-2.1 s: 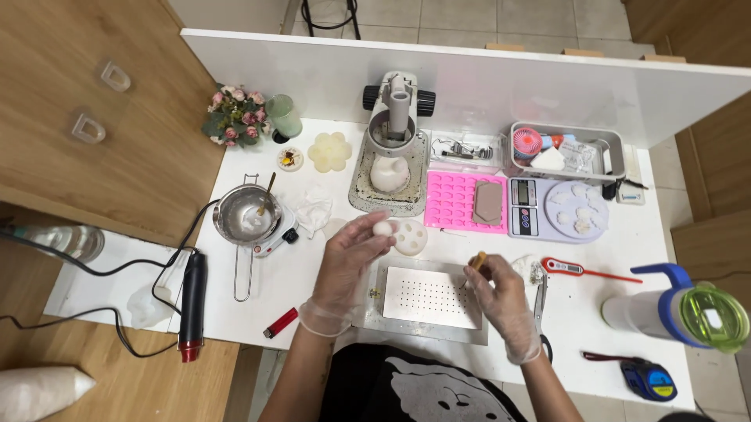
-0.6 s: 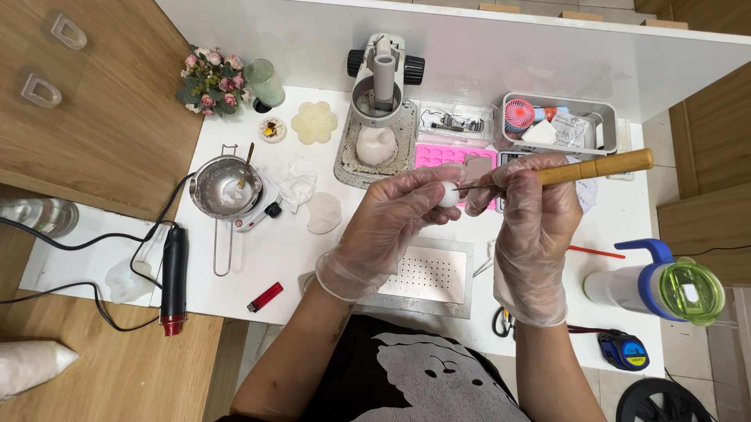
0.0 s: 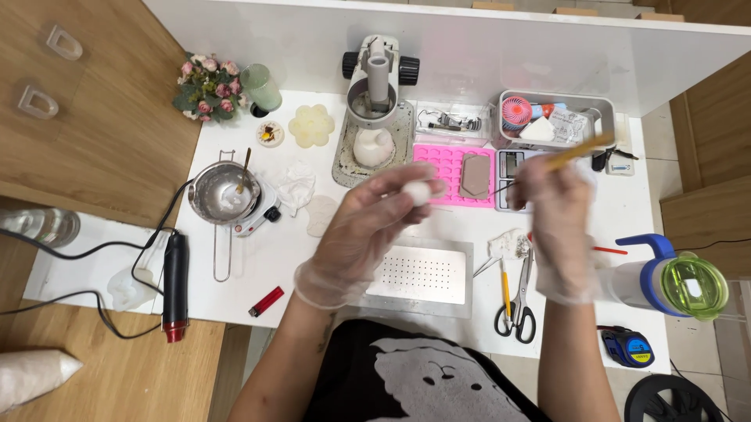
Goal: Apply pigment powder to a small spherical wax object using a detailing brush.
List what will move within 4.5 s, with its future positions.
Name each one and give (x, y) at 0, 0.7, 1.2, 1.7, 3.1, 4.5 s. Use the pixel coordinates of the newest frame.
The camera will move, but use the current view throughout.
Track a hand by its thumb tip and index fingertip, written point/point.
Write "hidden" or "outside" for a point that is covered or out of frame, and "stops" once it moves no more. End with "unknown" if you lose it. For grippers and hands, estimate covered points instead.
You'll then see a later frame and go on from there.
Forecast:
small white wax ball: (415, 193) (338, 224) (308, 259) (335, 240) (465, 183) (495, 207)
wooden-handled needle tool: (563, 157) (458, 236) (458, 236) (458, 236) (458, 236) hidden
olive-handled fine-tip tool with black end cap: hidden hidden hidden hidden (617, 120) (649, 222)
left hand: (406, 197)/(427, 175) (333, 225)/(336, 204) (309, 265)/(304, 247) (336, 248)/(330, 227) (463, 199)/(467, 164) (501, 223)/(514, 184)
right hand: (528, 166)/(518, 182) (472, 230)/(470, 227) (455, 125)/(456, 125) (465, 128)/(462, 128) (600, 123)/(575, 116) (584, 215)/(579, 213)

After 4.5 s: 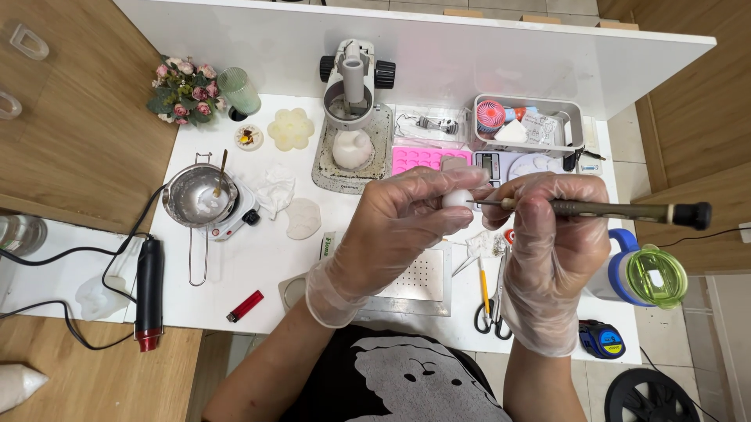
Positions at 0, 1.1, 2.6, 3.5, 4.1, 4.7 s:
left hand: (463, 216)/(476, 178) (468, 220)/(482, 183) (464, 218)/(474, 181) (458, 217)/(471, 179) (460, 220)/(468, 183) (464, 223)/(459, 189)
right hand: (534, 203)/(533, 203) (549, 205)/(545, 208) (548, 200)/(539, 203) (545, 205)/(537, 207) (530, 205)/(525, 209) (539, 207)/(531, 208)

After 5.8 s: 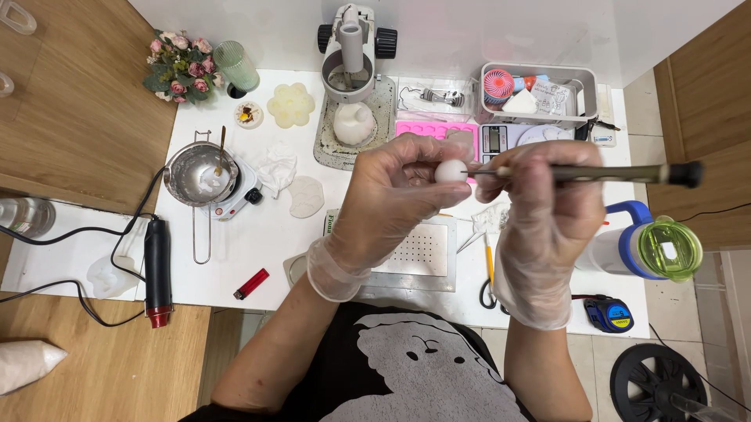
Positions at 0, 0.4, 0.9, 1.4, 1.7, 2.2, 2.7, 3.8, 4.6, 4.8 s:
olive-handled fine-tip tool with black end cap: (584, 172) (596, 159) (588, 162) (592, 161) (597, 161) (593, 161) (593, 158) (591, 158) (585, 161) (599, 168)
left hand: (460, 189)/(457, 156) (452, 182)/(465, 146) (454, 185)/(464, 150) (454, 185)/(466, 147) (455, 187)/(466, 148) (463, 192)/(466, 150) (458, 187)/(459, 140) (451, 179)/(469, 138) stops
right hand: (532, 166)/(526, 171) (558, 155)/(547, 159) (539, 156)/(534, 162) (541, 156)/(535, 163) (549, 158)/(541, 163) (548, 153)/(541, 157) (546, 150)/(537, 157) (547, 152)/(542, 158) (532, 153)/(528, 161) (548, 160)/(542, 163)

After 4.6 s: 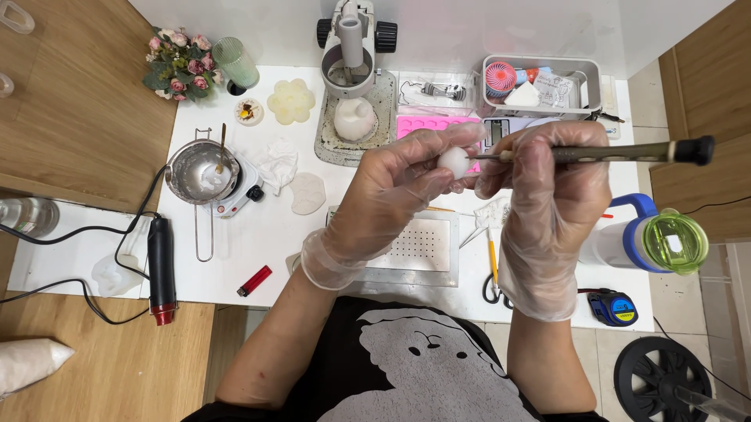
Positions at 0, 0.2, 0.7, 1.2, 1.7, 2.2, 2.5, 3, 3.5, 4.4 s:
olive-handled fine-tip tool with black end cap: (593, 154) (607, 160) (605, 165) (609, 174) (608, 174) (597, 160) (598, 162) stops
left hand: (451, 173)/(472, 134) (451, 169)/(471, 133) (452, 175)/(466, 135) (466, 187)/(470, 133) (465, 186)/(467, 143) (460, 183)/(466, 137) (459, 181)/(464, 139) (462, 186)/(459, 145) (464, 186)/(456, 147) (462, 183)/(464, 138)
right hand: (538, 146)/(534, 154) (554, 152)/(547, 156) (553, 157)/(547, 161) (566, 162)/(552, 167) (562, 164)/(550, 168) (553, 153)/(545, 156) (559, 151)/(550, 154) (550, 158)/(543, 162) (547, 161)/(543, 163) (543, 155)/(539, 159)

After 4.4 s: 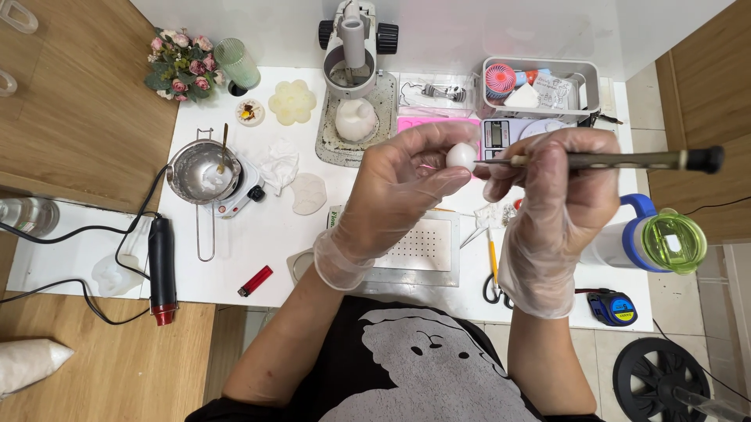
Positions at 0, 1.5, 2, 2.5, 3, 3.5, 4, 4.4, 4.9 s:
small white wax ball: (461, 157) (460, 164) (462, 161) (457, 166) (450, 165) (447, 162) (447, 162) (453, 141) (458, 147)
olive-handled fine-tip tool with black end cap: (600, 161) (604, 155) (594, 151) (588, 153) (582, 153) (578, 154) (571, 153) (594, 159) (586, 164)
left hand: (468, 179)/(469, 135) (467, 182)/(473, 144) (465, 178)/(477, 139) (472, 186)/(468, 152) (470, 184)/(461, 150) (468, 177)/(459, 143) (471, 172)/(461, 142) (457, 165)/(460, 116) (459, 168)/(462, 126)
right hand: (550, 151)/(544, 155) (550, 145)/(545, 150) (543, 142)/(538, 151) (537, 145)/(534, 152) (533, 147)/(529, 153) (524, 145)/(521, 151) (517, 145)/(514, 152) (555, 147)/(546, 154) (531, 154)/(533, 151)

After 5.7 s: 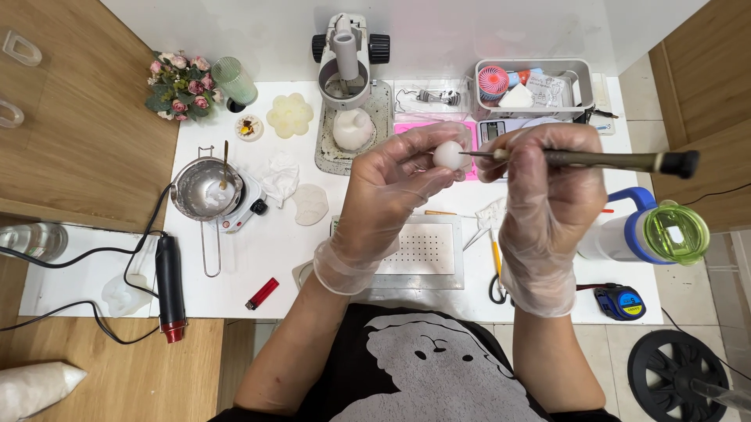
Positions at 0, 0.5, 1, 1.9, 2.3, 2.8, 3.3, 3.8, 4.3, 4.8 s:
olive-handled fine-tip tool with black end cap: (581, 158) (575, 158) (574, 160) (564, 159) (551, 158) (550, 156) (567, 155) (568, 159) (583, 156) (587, 158)
right hand: (532, 151)/(531, 152) (526, 150)/(523, 152) (519, 150)/(518, 151) (519, 154)/(516, 155) (499, 154)/(499, 156) (495, 152)/(497, 155) (517, 150)/(515, 152) (516, 153)/(515, 155) (533, 150)/(530, 151) (535, 148)/(531, 154)

